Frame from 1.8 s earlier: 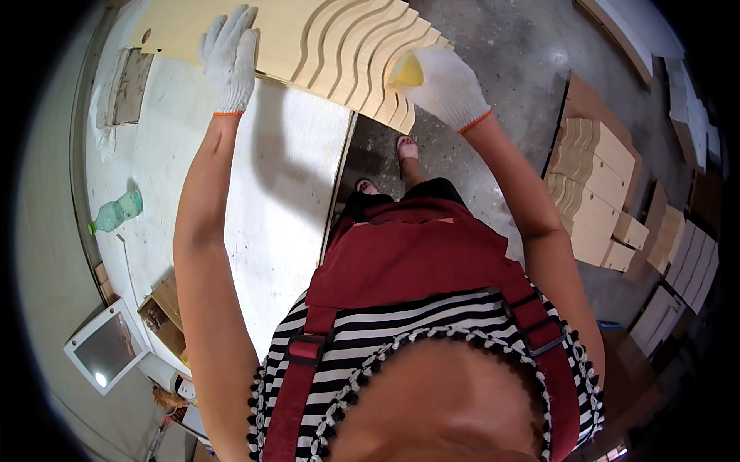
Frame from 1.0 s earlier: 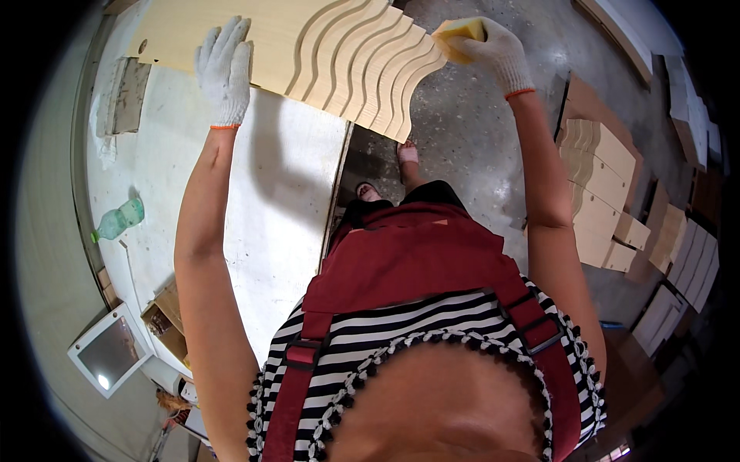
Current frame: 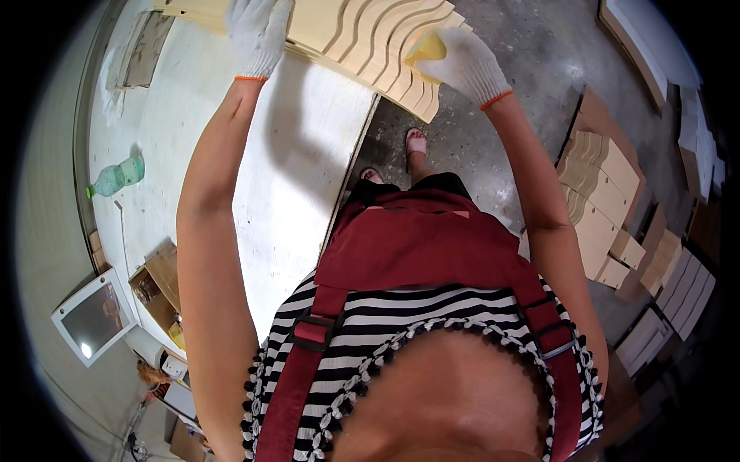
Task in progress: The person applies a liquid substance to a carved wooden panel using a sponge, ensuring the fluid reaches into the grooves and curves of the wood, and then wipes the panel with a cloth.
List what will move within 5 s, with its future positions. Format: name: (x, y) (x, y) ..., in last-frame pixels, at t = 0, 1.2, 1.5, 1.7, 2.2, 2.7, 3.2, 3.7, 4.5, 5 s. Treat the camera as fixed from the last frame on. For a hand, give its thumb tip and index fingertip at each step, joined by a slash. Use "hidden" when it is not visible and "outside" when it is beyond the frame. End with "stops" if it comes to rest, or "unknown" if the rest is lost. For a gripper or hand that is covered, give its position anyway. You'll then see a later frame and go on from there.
yellow sponge: (425, 51) (406, 116) (445, 72) (423, 86) (419, 95) (463, 106) (405, 143) (456, 112) (486, 42) (465, 31)
right hand: (418, 60)/(435, 44) (402, 128)/(412, 101) (432, 81)/(451, 59) (415, 99)/(428, 72) (416, 108)/(424, 78) (451, 114)/(473, 92) (401, 158)/(409, 128) (447, 120)/(464, 99) (481, 45)/(497, 33) (457, 35)/(473, 24)

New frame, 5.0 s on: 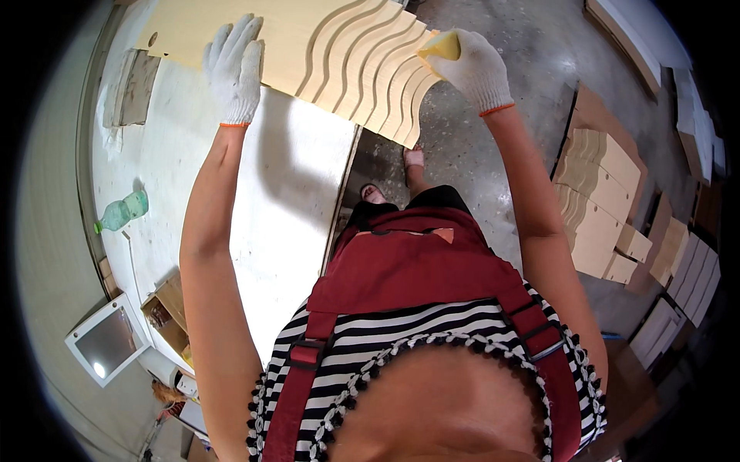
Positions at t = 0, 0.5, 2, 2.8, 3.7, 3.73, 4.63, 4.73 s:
yellow sponge: (441, 49) (407, 76) (393, 55) (395, 102) (377, 111) (380, 107) (413, 44) (431, 36)
right hand: (433, 54)/(449, 40) (399, 87)/(414, 67) (381, 69)/(401, 51) (390, 115)/(399, 86) (378, 123)/(379, 94) (380, 120)/(382, 92) (407, 49)/(425, 37) (421, 43)/(439, 32)

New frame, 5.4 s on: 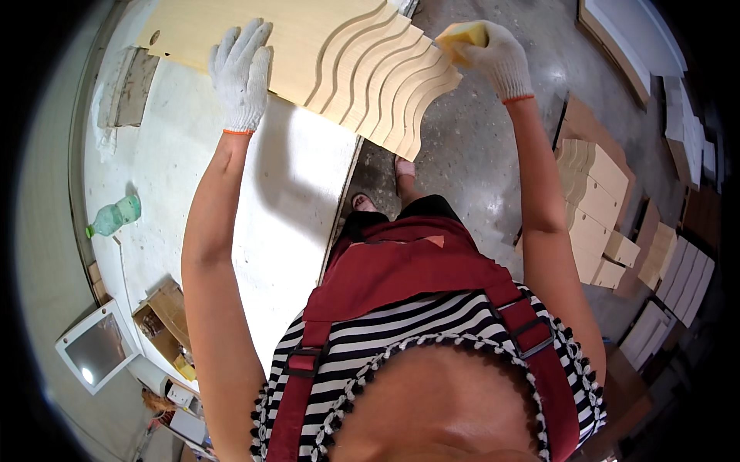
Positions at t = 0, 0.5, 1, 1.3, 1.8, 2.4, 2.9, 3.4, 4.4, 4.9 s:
yellow sponge: (462, 40) (433, 43) (472, 35) (462, 36) (427, 40) (372, 105) (427, 37) (381, 123) (368, 68) (392, 62)
left hand: (267, 47)/(267, 26) (266, 58)/(267, 36) (291, 39)/(289, 21) (264, 48)/(265, 27) stops
right hand: (452, 42)/(466, 33) (447, 37)/(447, 26) (468, 33)/(461, 25) (463, 34)/(466, 23) (412, 42)/(425, 33) (367, 124)/(377, 97) (413, 41)/(430, 27) (379, 125)/(390, 101) (359, 76)/(376, 59) (380, 76)/(394, 50)

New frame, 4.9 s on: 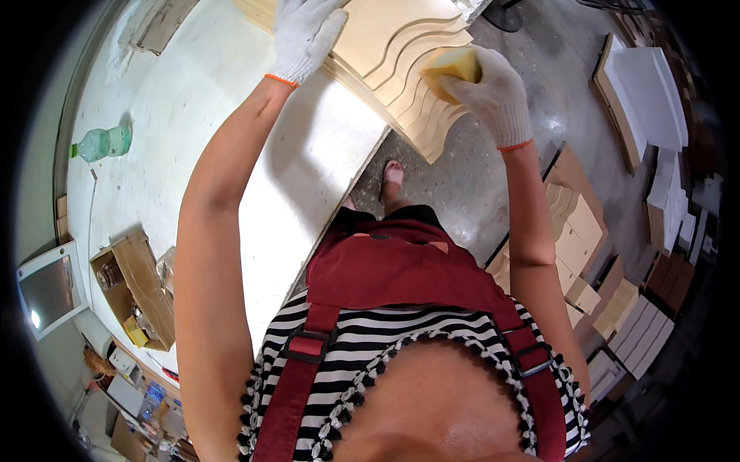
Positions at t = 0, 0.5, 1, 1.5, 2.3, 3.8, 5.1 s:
yellow sponge: (451, 72) (449, 47) (477, 49) (476, 43) (487, 40) (435, 61) (417, 65)
right hand: (437, 79)/(455, 62) (438, 53)/(461, 49) (472, 48)/(487, 42) (469, 46)/(485, 39) (483, 35)/(489, 32) (422, 68)/(435, 54) (404, 80)/(422, 56)

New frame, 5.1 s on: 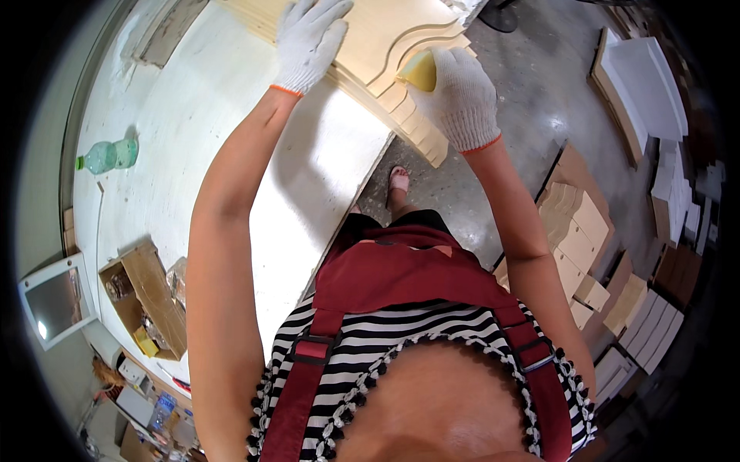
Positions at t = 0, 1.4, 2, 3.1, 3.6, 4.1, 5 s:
yellow sponge: (417, 72) (466, 34) (467, 24) (379, 111) (393, 76) (383, 77) (407, 42)
right hand: (405, 87)/(422, 62) (456, 36)/(473, 29) (458, 20)/(471, 19) (380, 112)/(393, 89) (387, 90)/(399, 69) (385, 83)/(394, 60) (406, 48)/(418, 34)

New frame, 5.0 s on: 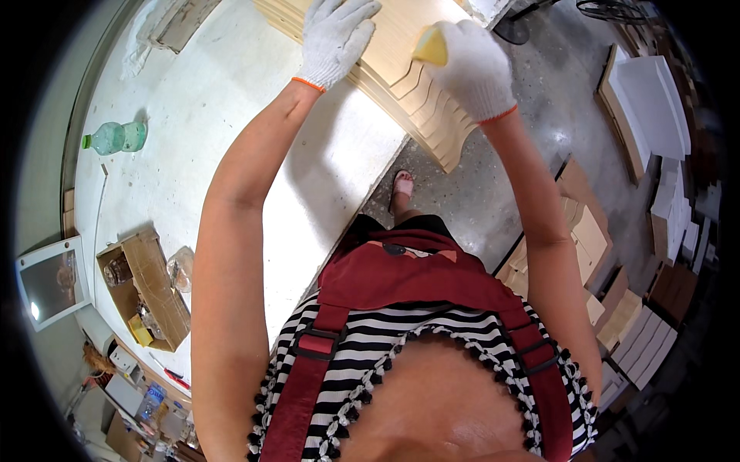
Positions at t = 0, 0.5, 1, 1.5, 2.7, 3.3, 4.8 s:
yellow sponge: (430, 47) (435, 44) (423, 64) (490, 35) (427, 53) (442, 54) (480, 28)
right hand: (429, 53)/(441, 41) (429, 54)/(444, 41) (423, 62)/(441, 52) (481, 37)/(499, 28) (420, 57)/(434, 46) (429, 61)/(443, 54) (473, 33)/(493, 29)

